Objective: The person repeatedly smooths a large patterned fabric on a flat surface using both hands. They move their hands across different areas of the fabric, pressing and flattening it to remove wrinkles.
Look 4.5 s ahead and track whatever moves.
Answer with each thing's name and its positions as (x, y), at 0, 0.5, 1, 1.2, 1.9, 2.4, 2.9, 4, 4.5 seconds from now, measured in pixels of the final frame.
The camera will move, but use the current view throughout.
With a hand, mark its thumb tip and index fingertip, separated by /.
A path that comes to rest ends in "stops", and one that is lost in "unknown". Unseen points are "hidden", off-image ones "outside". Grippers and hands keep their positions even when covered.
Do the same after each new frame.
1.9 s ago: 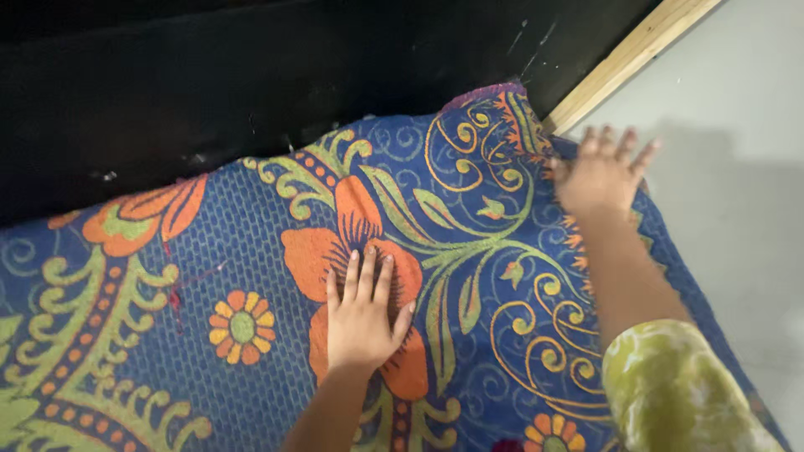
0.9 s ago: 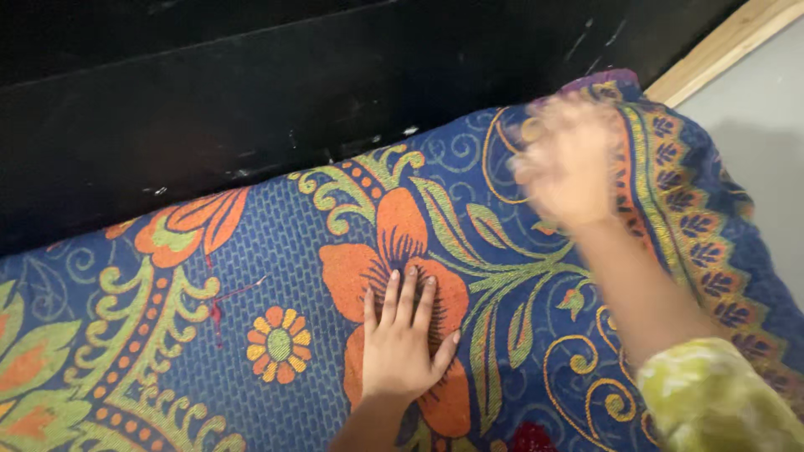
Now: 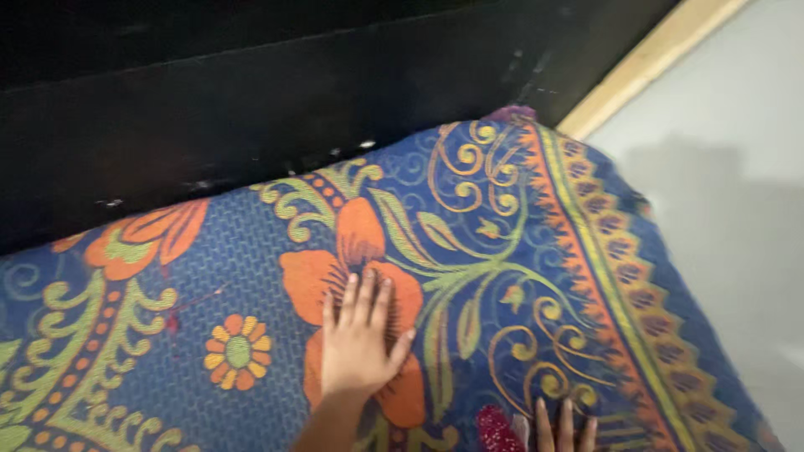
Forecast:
left hand: (411, 328)/(382, 275) (364, 237)/(304, 234) (591, 337)/(596, 290) (567, 341)/(563, 287) outside outside outside outside outside
right hand: (516, 400)/(526, 377) outside/(576, 416) outside/(587, 425) outside/(585, 419) outside outside outside outside outside

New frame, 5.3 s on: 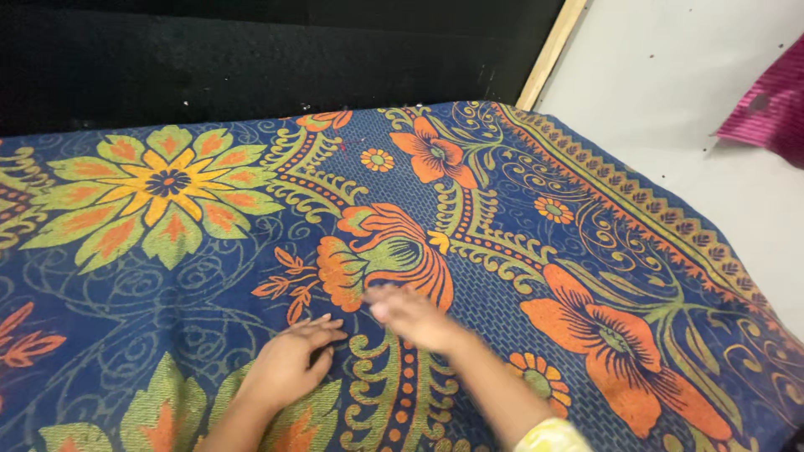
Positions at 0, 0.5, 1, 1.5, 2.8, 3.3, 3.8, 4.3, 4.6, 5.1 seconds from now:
blue floral patterned fabric: (389, 289) (389, 289) (389, 289) (389, 289) (218, 312) (214, 311) (226, 306) (149, 341) (85, 371) (118, 385)
left hand: (330, 355)/(342, 334) (333, 373)/(338, 337) (141, 435)/(109, 396) outside (241, 277)/(232, 251) (1, 279)/outside outside (104, 336)/(96, 315) outside outside
right hand: (385, 313)/(379, 293) (346, 385)/(352, 328) outside/(215, 430) outside/(218, 425) (225, 374)/(254, 314) (222, 373)/(252, 314) (221, 375)/(252, 315) (225, 371)/(252, 313) (228, 371)/(254, 314) outside

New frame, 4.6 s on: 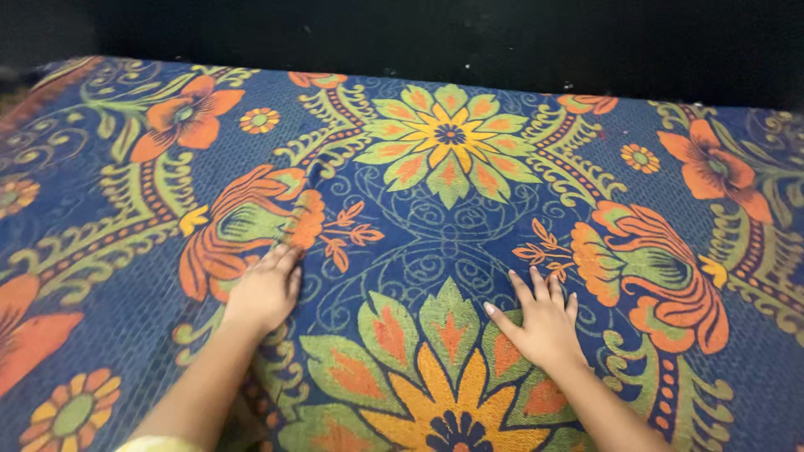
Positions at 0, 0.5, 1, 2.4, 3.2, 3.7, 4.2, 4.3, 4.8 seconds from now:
blue floral patterned fabric: (402, 270) (326, 276) (326, 276) (326, 276) (326, 276) (326, 276) (261, 272) (261, 272) (260, 282)
left hand: (296, 273)/(295, 250) (399, 366)/(372, 320) (293, 366)/(263, 328) (139, 389)/(136, 334) (2, 372)/(8, 327) outside outside outside outside
right hand: (488, 313)/(513, 274) (411, 434)/(392, 347) (317, 422)/(312, 348) (139, 442)/(158, 376) outside/(65, 407) outside outside outside outside

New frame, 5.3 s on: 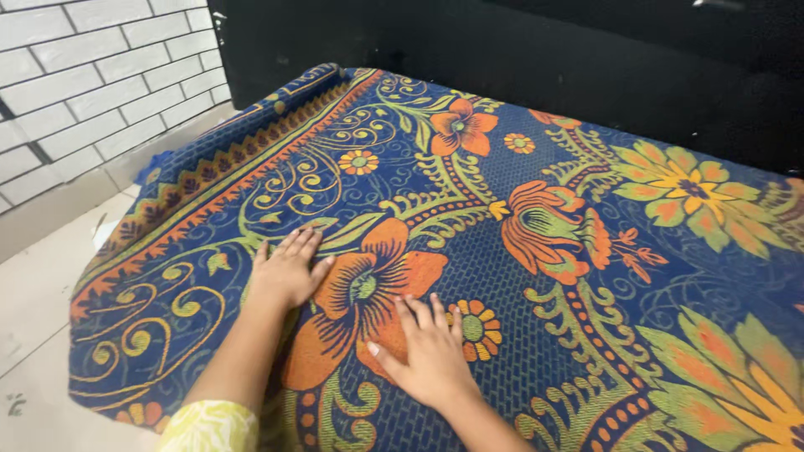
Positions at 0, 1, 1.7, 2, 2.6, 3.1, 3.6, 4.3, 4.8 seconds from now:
left hand: (337, 259)/(320, 229) (327, 257)/(310, 226) (317, 262)/(308, 258) (446, 255)/(441, 240) (405, 194)/(401, 178) (377, 199)/(372, 182) (372, 187)/(369, 183) (357, 169)/(358, 167) (352, 173)/(355, 165)
right hand: (373, 346)/(405, 297) (494, 286)/(518, 255) (515, 293)/(545, 263) (514, 295)/(543, 262) (525, 305)/(547, 267) (530, 272)/(561, 258) (437, 200)/(480, 190) (407, 184)/(427, 170) (381, 171)/(404, 158)

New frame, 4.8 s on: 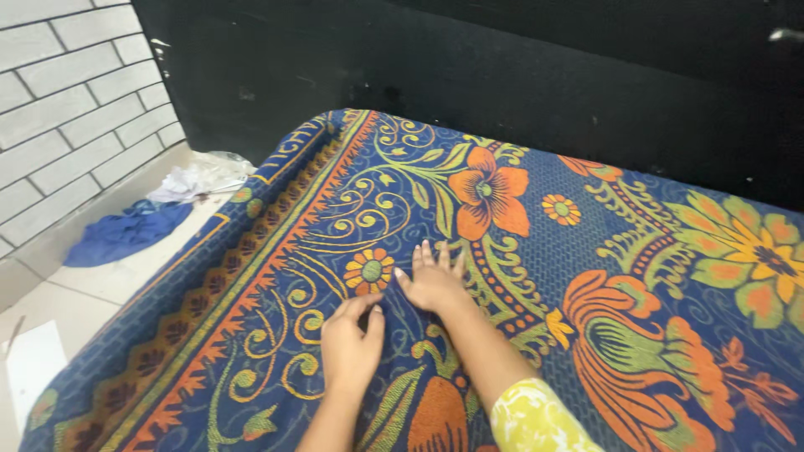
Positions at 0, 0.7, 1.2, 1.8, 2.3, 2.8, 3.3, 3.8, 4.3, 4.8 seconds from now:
left hand: (376, 311)/(377, 295) (372, 314)/(370, 295) (415, 309)/(390, 273) (338, 278)/(311, 246) (293, 268)/(271, 242) (192, 436)/(166, 385) (383, 421)/(326, 376) outside/(147, 430) outside/(143, 434) outside/(146, 437)
right hand: (401, 271)/(425, 244) (429, 424)/(439, 363) (426, 421)/(437, 360) (425, 422)/(436, 362) (427, 419)/(437, 359) (424, 417)/(436, 359) (423, 415)/(435, 357) (432, 375)/(447, 318) (352, 288)/(382, 250) (365, 267)/(402, 235)

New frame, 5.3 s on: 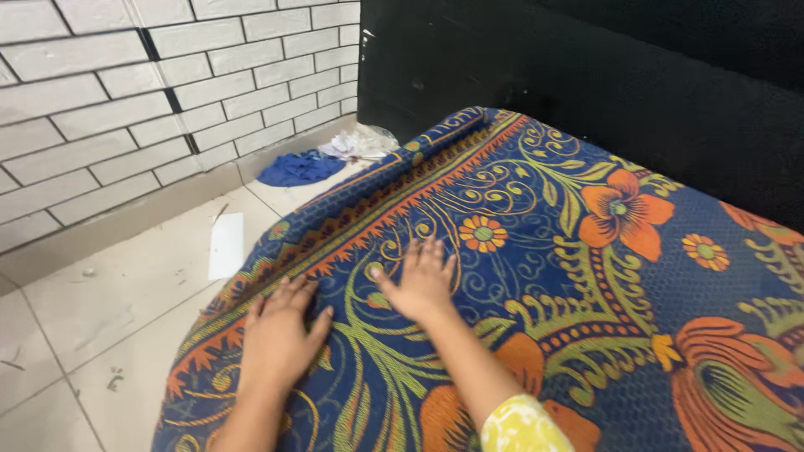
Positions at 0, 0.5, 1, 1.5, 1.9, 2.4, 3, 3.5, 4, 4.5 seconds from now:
blue floral patterned fabric: (496, 308) (508, 324) (507, 319) (491, 310) (475, 315) (487, 341) (505, 358) (476, 336) (497, 325) (479, 291)
left hand: (331, 312)/(312, 282) (325, 318)/(315, 295) (255, 344)/(215, 298) (263, 253)/(281, 259) (260, 230)/(269, 245) (249, 240)/(247, 239) (289, 221)/(303, 228) (231, 251)/(218, 250) (336, 215)/(346, 184) (336, 220)/(350, 190)
right hand: (376, 272)/(421, 238) (345, 362)/(369, 306) (340, 359)/(365, 303) (354, 363)/(372, 306) (357, 361)/(369, 304) (289, 397)/(318, 324) (286, 387)/(316, 321) (266, 409)/(296, 334) (327, 281)/(369, 245) (389, 217)/(412, 198)

